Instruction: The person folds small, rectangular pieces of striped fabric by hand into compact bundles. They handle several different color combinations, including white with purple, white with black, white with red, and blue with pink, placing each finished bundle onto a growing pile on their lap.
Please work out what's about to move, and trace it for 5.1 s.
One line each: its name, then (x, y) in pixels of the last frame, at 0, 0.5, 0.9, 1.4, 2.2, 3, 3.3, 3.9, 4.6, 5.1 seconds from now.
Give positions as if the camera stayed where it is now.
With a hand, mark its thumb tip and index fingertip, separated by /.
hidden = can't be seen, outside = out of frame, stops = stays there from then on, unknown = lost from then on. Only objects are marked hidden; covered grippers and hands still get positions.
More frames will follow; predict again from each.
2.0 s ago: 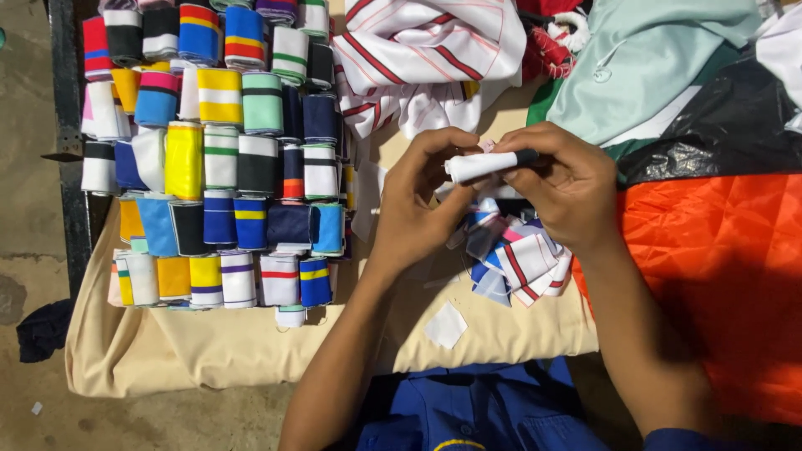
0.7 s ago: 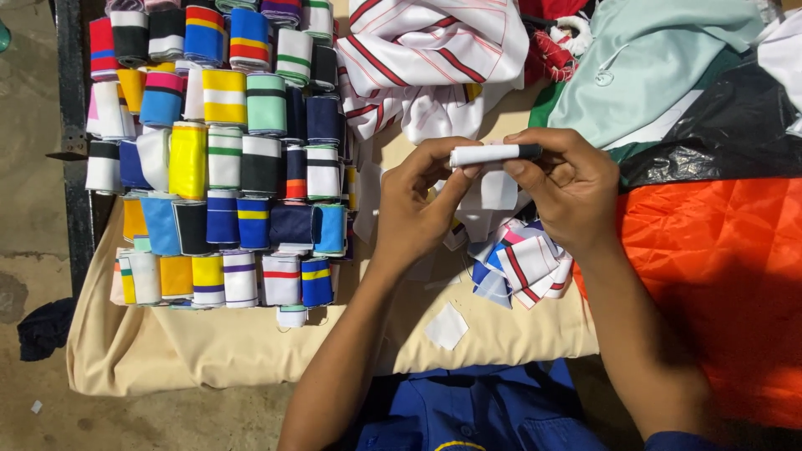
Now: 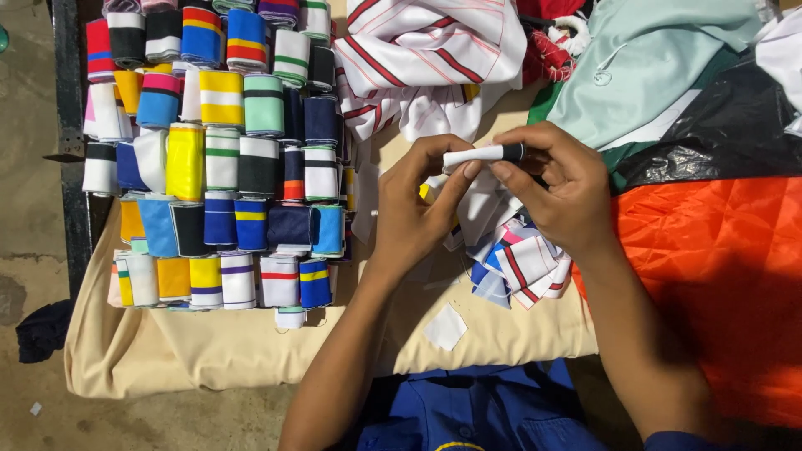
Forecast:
right hand: (495, 160)/(498, 133) (502, 162)/(500, 141) (513, 178)/(504, 150) (490, 168)/(486, 147) (504, 159)/(502, 139) (503, 163)/(498, 128) (499, 160)/(496, 139) (499, 159)/(495, 139) (493, 165)/(492, 129) (497, 156)/(488, 132)

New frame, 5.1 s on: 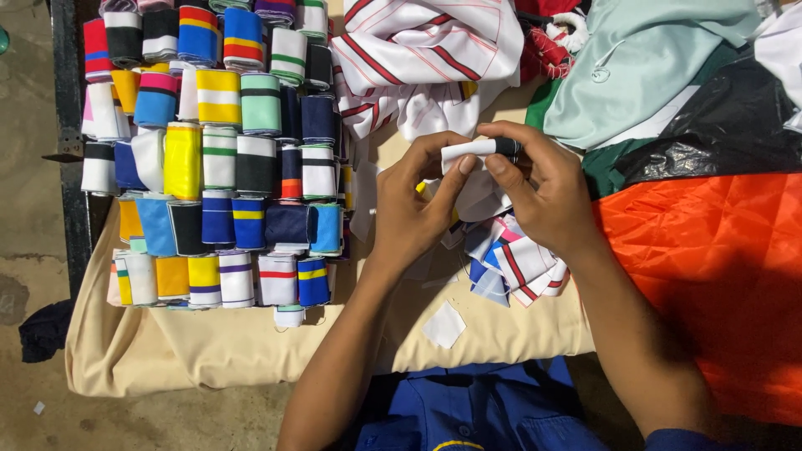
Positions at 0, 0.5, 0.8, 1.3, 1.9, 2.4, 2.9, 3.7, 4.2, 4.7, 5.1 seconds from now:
left hand: (465, 162)/(464, 138) (471, 165)/(472, 143) (470, 163)/(468, 134) (430, 155)/(461, 135) (466, 161)/(461, 128) (465, 157)/(464, 135) (461, 161)/(462, 129) (465, 162)/(458, 139) (463, 157)/(460, 139) (464, 162)/(453, 126) (460, 153)/(452, 124)
right hand: (492, 153)/(484, 129) (500, 158)/(495, 146) (493, 157)/(488, 138) (511, 176)/(496, 144) (511, 144)/(487, 111) (495, 156)/(487, 119) (504, 156)/(499, 137) (495, 160)/(491, 141) (492, 162)/(486, 138) (500, 165)/(492, 144) (490, 164)/(493, 99)

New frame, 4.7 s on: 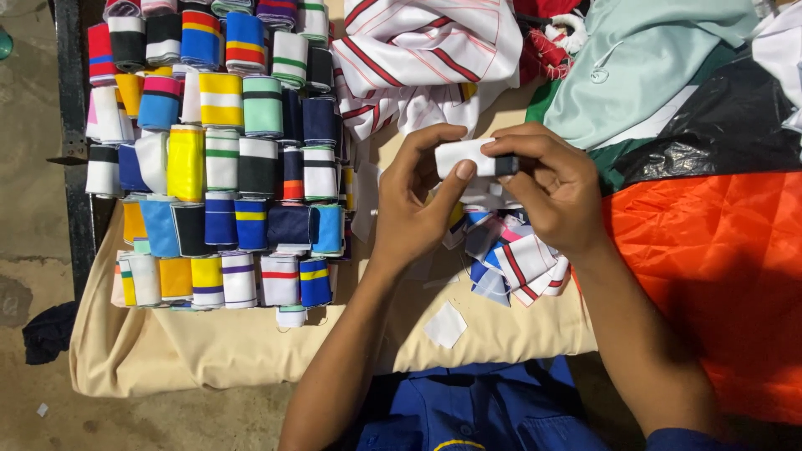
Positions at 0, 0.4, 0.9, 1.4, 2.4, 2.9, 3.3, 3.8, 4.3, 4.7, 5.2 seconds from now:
left hand: (464, 163)/(454, 128) (460, 155)/(452, 126) (470, 164)/(465, 142) (462, 175)/(462, 157) (461, 163)/(460, 142) (461, 164)/(463, 139) (464, 161)/(453, 123) (467, 159)/(464, 141) (458, 164)/(456, 125) (466, 159)/(441, 107) (466, 166)/(459, 131)
right hand: (501, 166)/(492, 145) (490, 165)/(493, 101) (496, 163)/(496, 135) (489, 160)/(478, 140) (498, 158)/(490, 134) (500, 158)/(492, 134) (500, 172)/(493, 134) (498, 160)/(489, 137) (501, 160)/(494, 140) (503, 169)/(496, 123) (483, 162)/(472, 147)

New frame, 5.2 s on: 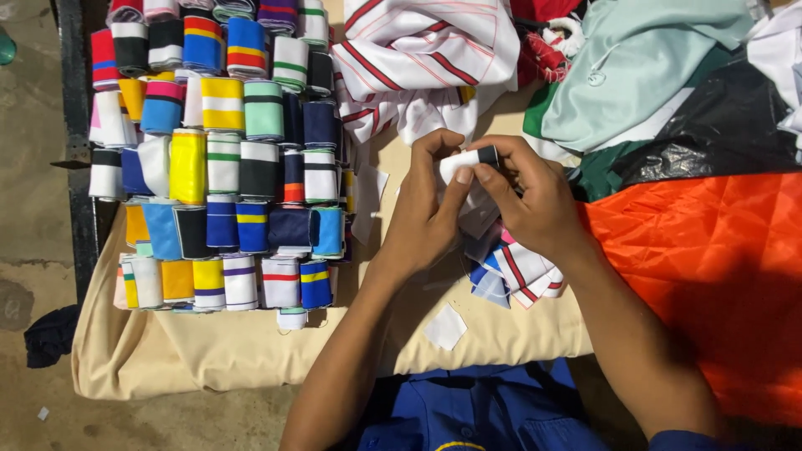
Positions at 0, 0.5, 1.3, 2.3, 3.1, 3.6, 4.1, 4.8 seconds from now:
right hand: (481, 164)/(470, 149) (490, 162)/(488, 135) (493, 164)/(485, 139) (491, 163)/(487, 141) (486, 166)/(488, 140) (491, 162)/(487, 139) (493, 166)/(489, 119) (490, 160)/(485, 136)

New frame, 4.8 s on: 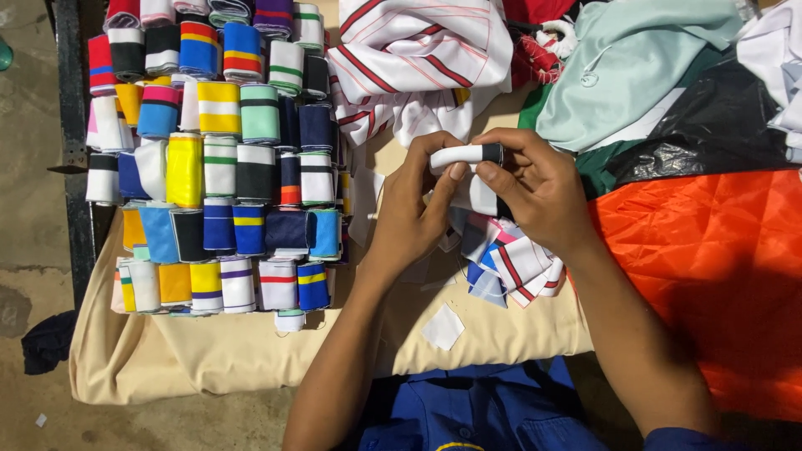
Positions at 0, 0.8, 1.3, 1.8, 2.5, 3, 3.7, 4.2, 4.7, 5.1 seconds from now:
white and black fabric roll: (467, 158) (472, 153) (470, 152) (470, 156) (453, 177) (275, 248) (141, 231) stops
blue and pink fabric piece: hidden hidden hidden hidden hidden hidden hidden hidden (437, 275) (442, 253)
left hand: (454, 167)/(455, 144) (465, 168)/(455, 137) (456, 162)/(456, 137) (463, 168)/(452, 136) (434, 200)/(425, 175) (226, 315)/(203, 291) (125, 307)/(80, 286) (146, 297)/(120, 254) (264, 346)/(280, 300) (456, 276)/(468, 215)
right hand: (484, 161)/(478, 138) (488, 155)/(487, 127) (488, 159)/(489, 129) (490, 157)/(496, 116) (468, 181)/(472, 140) (267, 244)/(236, 212) (117, 205)/(82, 201) (117, 212)/(109, 207) (446, 197)/(436, 179) (488, 251)/(479, 233)

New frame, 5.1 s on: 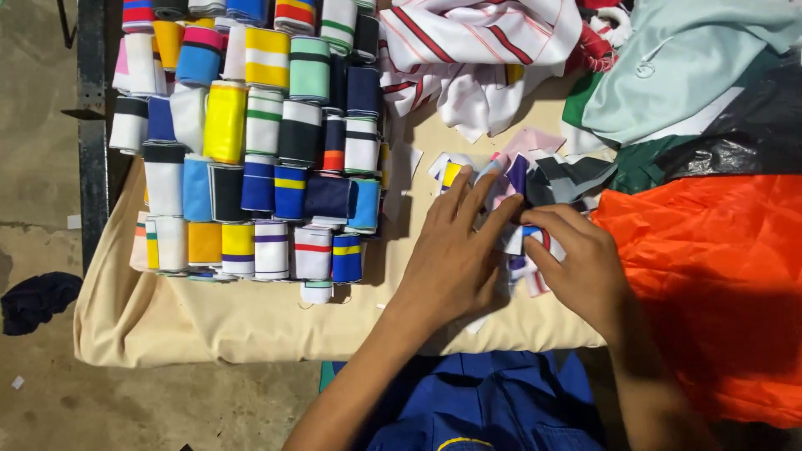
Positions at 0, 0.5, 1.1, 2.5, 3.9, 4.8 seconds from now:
white fabric strip with red stripes: (539, 257) (569, 246) (556, 211) (525, 152) (524, 165) (518, 156)
blue and pink fabric piece: (493, 231) (503, 203) hidden (508, 235) stops
left hand: (494, 259)/(518, 196) (474, 215)/(485, 190) (553, 224)/(549, 214) (529, 137)/(524, 132) (525, 138)/(534, 129) (527, 139)/(524, 130)
right hand: (524, 237)/(518, 217) (577, 201)/(569, 193) (598, 146)/(591, 127) (546, 133)/(531, 113) (558, 135)/(541, 127) (534, 132)/(526, 132)

